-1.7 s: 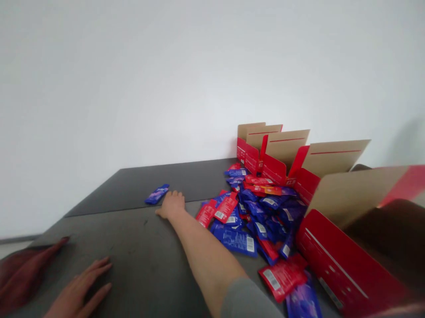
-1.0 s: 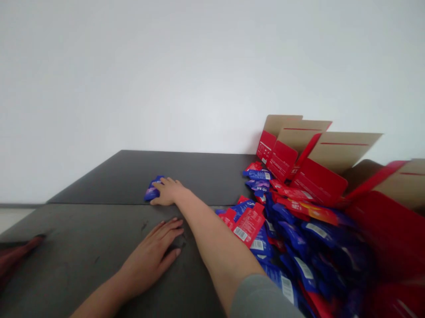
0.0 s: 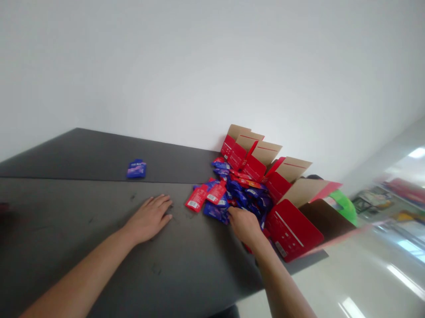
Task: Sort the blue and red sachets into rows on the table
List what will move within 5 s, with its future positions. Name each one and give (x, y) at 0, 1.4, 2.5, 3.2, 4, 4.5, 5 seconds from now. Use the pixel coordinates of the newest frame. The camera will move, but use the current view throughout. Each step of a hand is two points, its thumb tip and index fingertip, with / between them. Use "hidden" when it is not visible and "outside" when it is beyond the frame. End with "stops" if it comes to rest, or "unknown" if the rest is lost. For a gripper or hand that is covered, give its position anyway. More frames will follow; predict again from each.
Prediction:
blue sachet: (222, 216) (141, 169) stops
blue sachet: hidden hidden hidden (211, 182) (174, 161) (162, 168) (150, 165)
right hand: (231, 216)/(226, 217) (154, 162)/(158, 159) (198, 192)/(213, 186) (211, 189)/(214, 178) (183, 161)/(179, 162) (158, 174)/(168, 170) (143, 167)/(157, 165)

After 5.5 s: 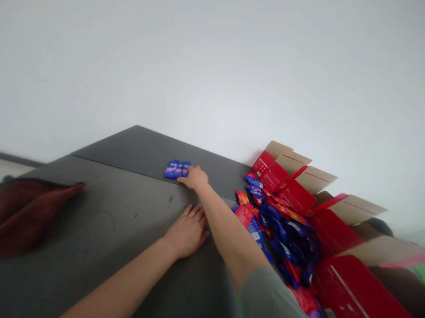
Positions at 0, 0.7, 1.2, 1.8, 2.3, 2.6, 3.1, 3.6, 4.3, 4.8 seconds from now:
blue sachet: hidden hidden (250, 188) (231, 182) (194, 173) (196, 180) (202, 167) (194, 171) (193, 173) (196, 174)
right hand: (176, 178)/(188, 171) (243, 185)/(246, 185) (247, 194)/(256, 189) (238, 173)/(238, 167) (198, 156)/(199, 161) (187, 166)/(192, 167) (205, 171)/(203, 169) (195, 183)/(193, 164) (194, 184)/(188, 166) (190, 186)/(193, 166)

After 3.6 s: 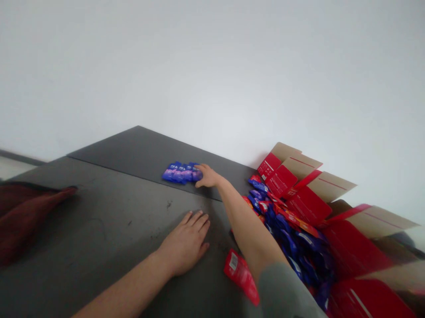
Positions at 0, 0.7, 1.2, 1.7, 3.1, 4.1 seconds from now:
right hand: (197, 187)/(195, 167) (195, 189)/(189, 169) (191, 190)/(195, 169) (246, 179)/(249, 177) (212, 178)/(215, 180) (203, 187)/(208, 181)

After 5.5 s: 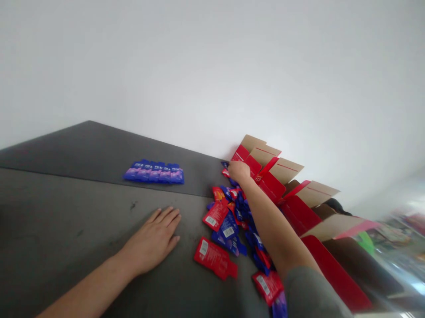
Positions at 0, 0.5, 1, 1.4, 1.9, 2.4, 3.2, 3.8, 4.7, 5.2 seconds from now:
blue sachet: (225, 164) (181, 173) stops
blue sachet: hidden hidden hidden hidden (227, 191) (206, 173) (191, 177) stops
right hand: (229, 168)/(229, 169) (188, 180)/(187, 179) (180, 184)/(185, 181) (192, 179)/(194, 179) (229, 199)/(228, 194) (204, 168)/(206, 171) (193, 170)/(202, 175) (230, 180)/(231, 176) (207, 170)/(202, 169) (198, 171)/(199, 170)

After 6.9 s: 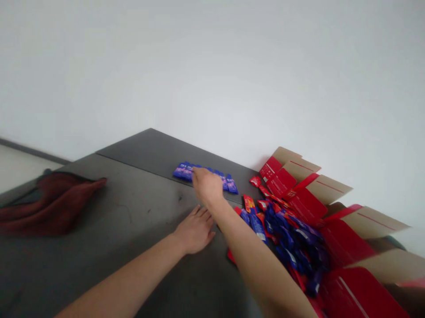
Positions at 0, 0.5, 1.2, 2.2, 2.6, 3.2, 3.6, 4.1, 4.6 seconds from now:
blue sachet: (197, 169) (169, 160) (179, 163) (173, 167) stops
blue sachet: (254, 244) (254, 244) (254, 244) (254, 244) (252, 238) (244, 186) (239, 185) (237, 186) (245, 182)
left hand: (217, 232)/(221, 217) (213, 230)/(216, 218) (211, 238)/(216, 218) (213, 232)/(215, 217) stops
right hand: (195, 174)/(192, 172) (156, 166)/(158, 169) (165, 168)/(167, 169) (275, 251)/(274, 247) (267, 254)/(261, 249) (247, 178)/(243, 179) (244, 179)/(241, 174) (237, 188)/(240, 189) (245, 183)/(247, 186)

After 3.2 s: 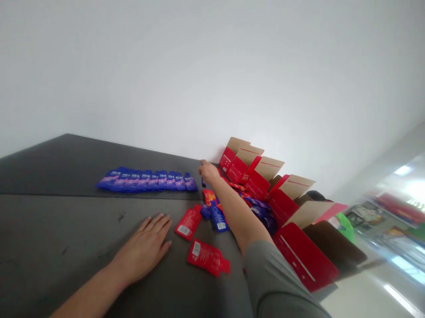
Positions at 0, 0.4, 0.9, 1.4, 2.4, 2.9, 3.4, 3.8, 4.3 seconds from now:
blue sachet: (218, 219) (218, 219) (218, 219) (218, 219) (218, 219) (224, 213) (145, 179) (121, 174) (132, 177)
left hand: (170, 241)/(174, 223) (170, 242)/(175, 223) (170, 242)/(174, 223) (171, 241)/(175, 223) (170, 242)/(173, 223) (171, 241)/(173, 223) (171, 241)/(176, 222) (173, 238)/(185, 223) (171, 240)/(182, 222)
right hand: (204, 173)/(201, 174) (203, 174)/(200, 170) (197, 185)/(201, 185) (205, 178)/(207, 180) (208, 176)/(210, 181) (224, 222)/(226, 219) (143, 183)/(145, 186) (117, 173)/(121, 177) (131, 175)/(138, 177)

